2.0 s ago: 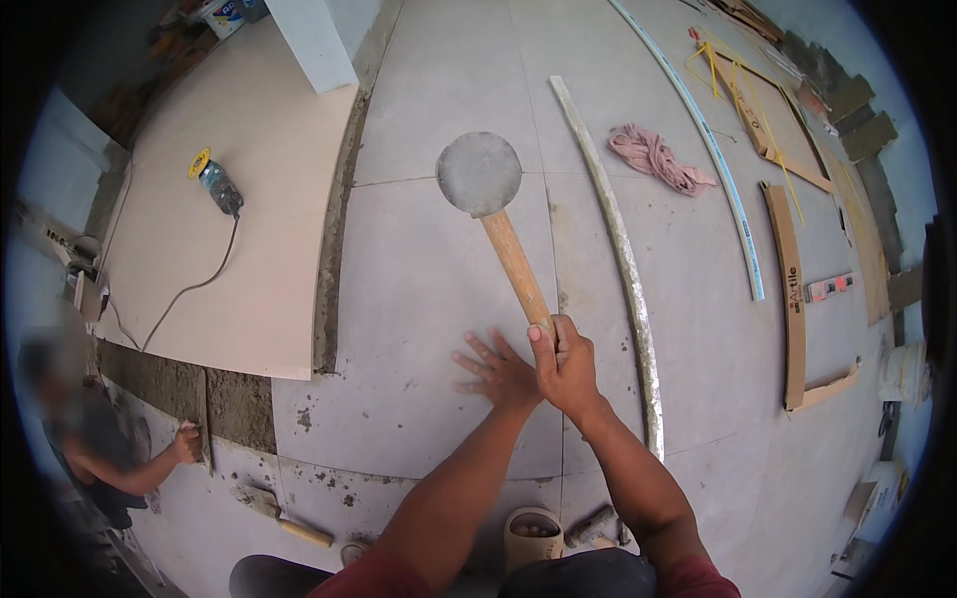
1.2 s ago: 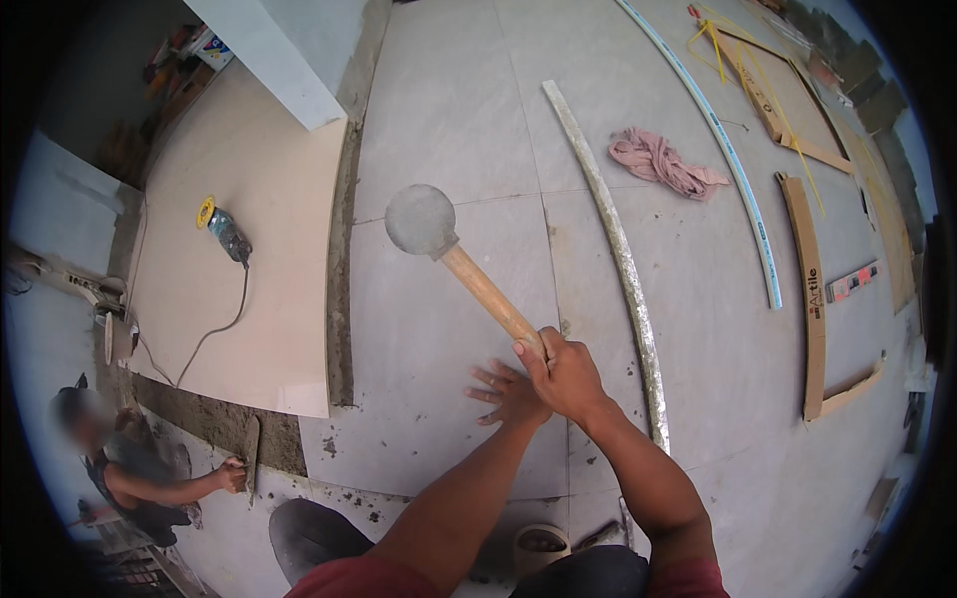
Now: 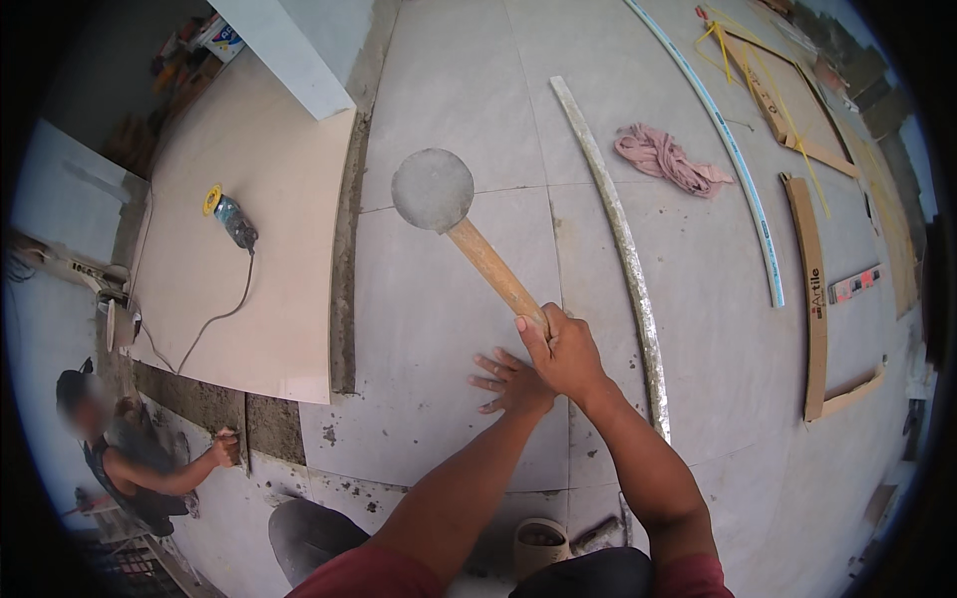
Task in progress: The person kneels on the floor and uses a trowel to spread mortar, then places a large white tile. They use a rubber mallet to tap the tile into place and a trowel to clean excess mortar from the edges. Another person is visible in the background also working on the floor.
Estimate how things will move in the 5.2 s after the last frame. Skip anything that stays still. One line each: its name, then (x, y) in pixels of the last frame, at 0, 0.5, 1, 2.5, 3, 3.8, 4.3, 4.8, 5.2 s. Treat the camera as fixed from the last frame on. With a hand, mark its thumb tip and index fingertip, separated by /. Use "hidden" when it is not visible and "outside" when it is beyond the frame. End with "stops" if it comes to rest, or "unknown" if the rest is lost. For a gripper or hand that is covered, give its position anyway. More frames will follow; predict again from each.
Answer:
rubber mallet with wooden handle: (468, 241) (530, 257) (512, 286) (484, 344) (464, 364) (471, 369) (467, 373) (474, 379) (505, 386)
right hand: (521, 323)/(544, 337) (558, 344)/(569, 363) (547, 339)/(571, 336) (528, 405)/(538, 421) (507, 419)/(515, 436) (508, 423)/(517, 435) (502, 425)/(514, 438) (503, 430)/(515, 442) (517, 448)/(533, 433)

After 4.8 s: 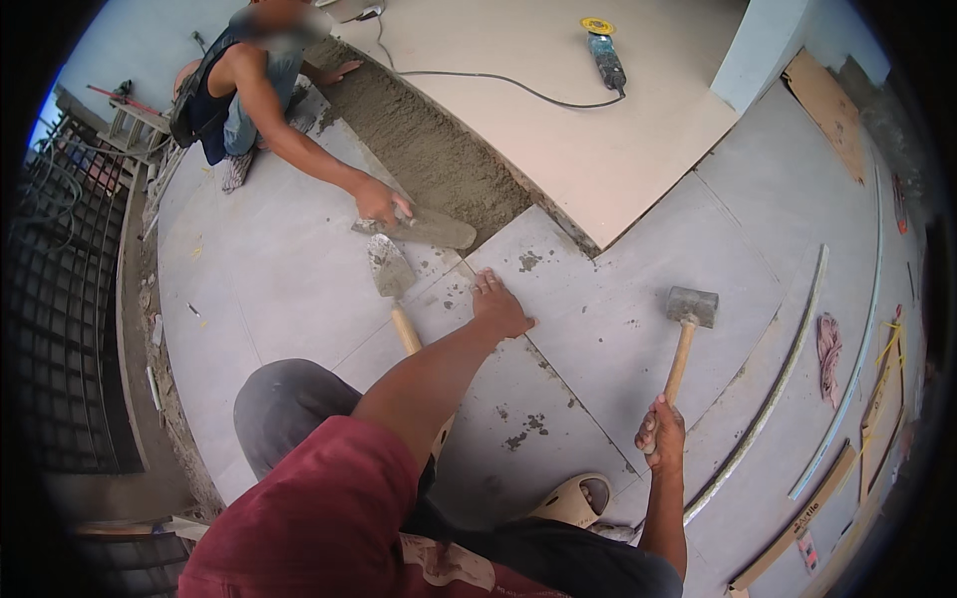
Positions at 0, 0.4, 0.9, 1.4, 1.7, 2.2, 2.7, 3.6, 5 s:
rubber mallet with wooden handle: (683, 344) (683, 368) (669, 358) (669, 358) (669, 358) (669, 358) (669, 358) (664, 367) (746, 309)
left hand: (529, 317)/(493, 277) (415, 292)/(401, 285) (324, 319)/(298, 322) unknown
right hand: (664, 394)/(655, 409) (644, 415)/(659, 415) (536, 343)/(545, 318) (545, 346)/(549, 322) (531, 326)/(533, 306) (523, 299)/(527, 289) (567, 328)/(577, 323) (628, 410)/(645, 416) (702, 365)/(685, 389)

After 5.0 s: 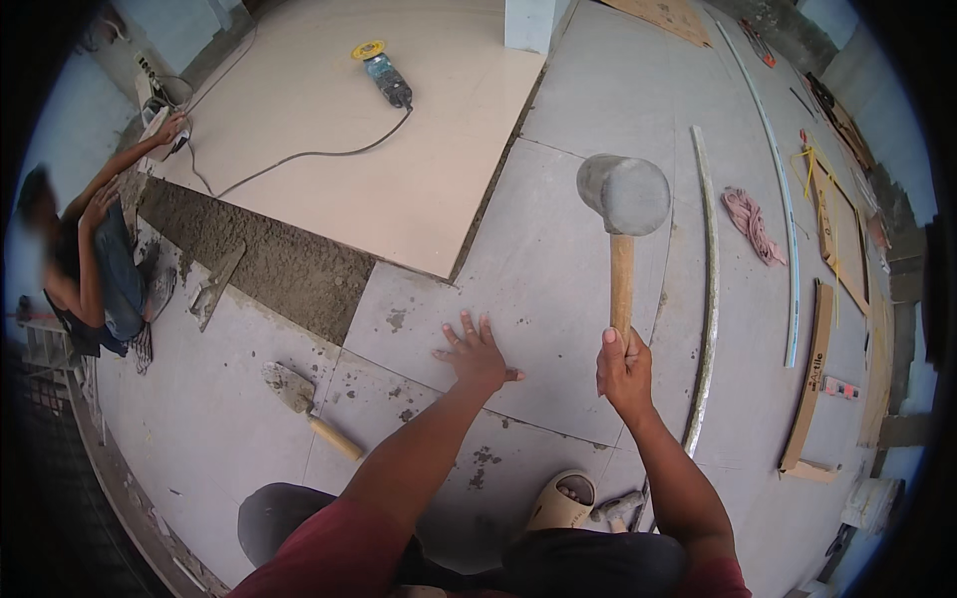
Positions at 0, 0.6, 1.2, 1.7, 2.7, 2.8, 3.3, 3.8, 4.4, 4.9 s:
rubber mallet with wooden handle: (622, 251) (564, 297) (575, 324) (574, 323) (570, 320) (568, 319) (575, 321) (573, 320) (568, 317) (564, 321)
left hand: (517, 375)/(474, 317) (525, 374)/(486, 316) (392, 294)/(367, 300) (392, 297)/(365, 310) (369, 332)/(341, 345) (379, 335)/(349, 346) (440, 367)/(384, 353) (440, 357)/(394, 364) (439, 354)/(400, 356) (437, 363)/(400, 354)
right hand: (603, 331)/(603, 358) (576, 354)/(593, 378) (569, 379)/(582, 390) stops

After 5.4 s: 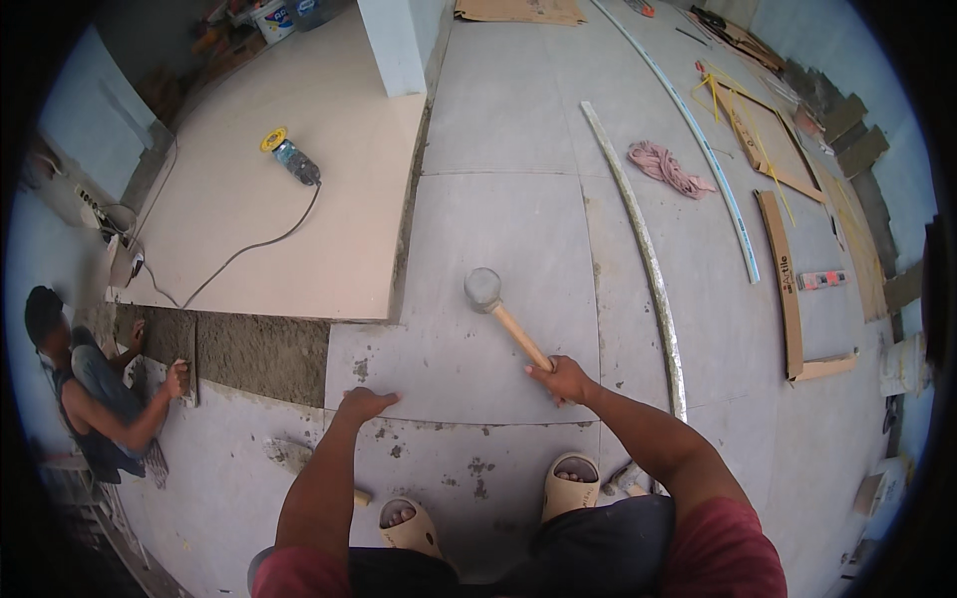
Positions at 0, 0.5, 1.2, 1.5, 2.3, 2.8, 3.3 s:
rubber mallet with wooden handle: (505, 320) (508, 317) (538, 298) (542, 300) stops
left hand: (403, 398)/(371, 408) (447, 394)/(400, 370) (480, 407)/(449, 372) (408, 448)/(383, 422) (325, 344)/(303, 299) (339, 342)/(321, 291) (287, 462)/(311, 460)
right hand: (527, 369)/(545, 379) (530, 363)/(548, 372) (559, 338)/(575, 343) (540, 303)/(545, 300) (656, 481)/(658, 489) outside (532, 475)/(568, 450)

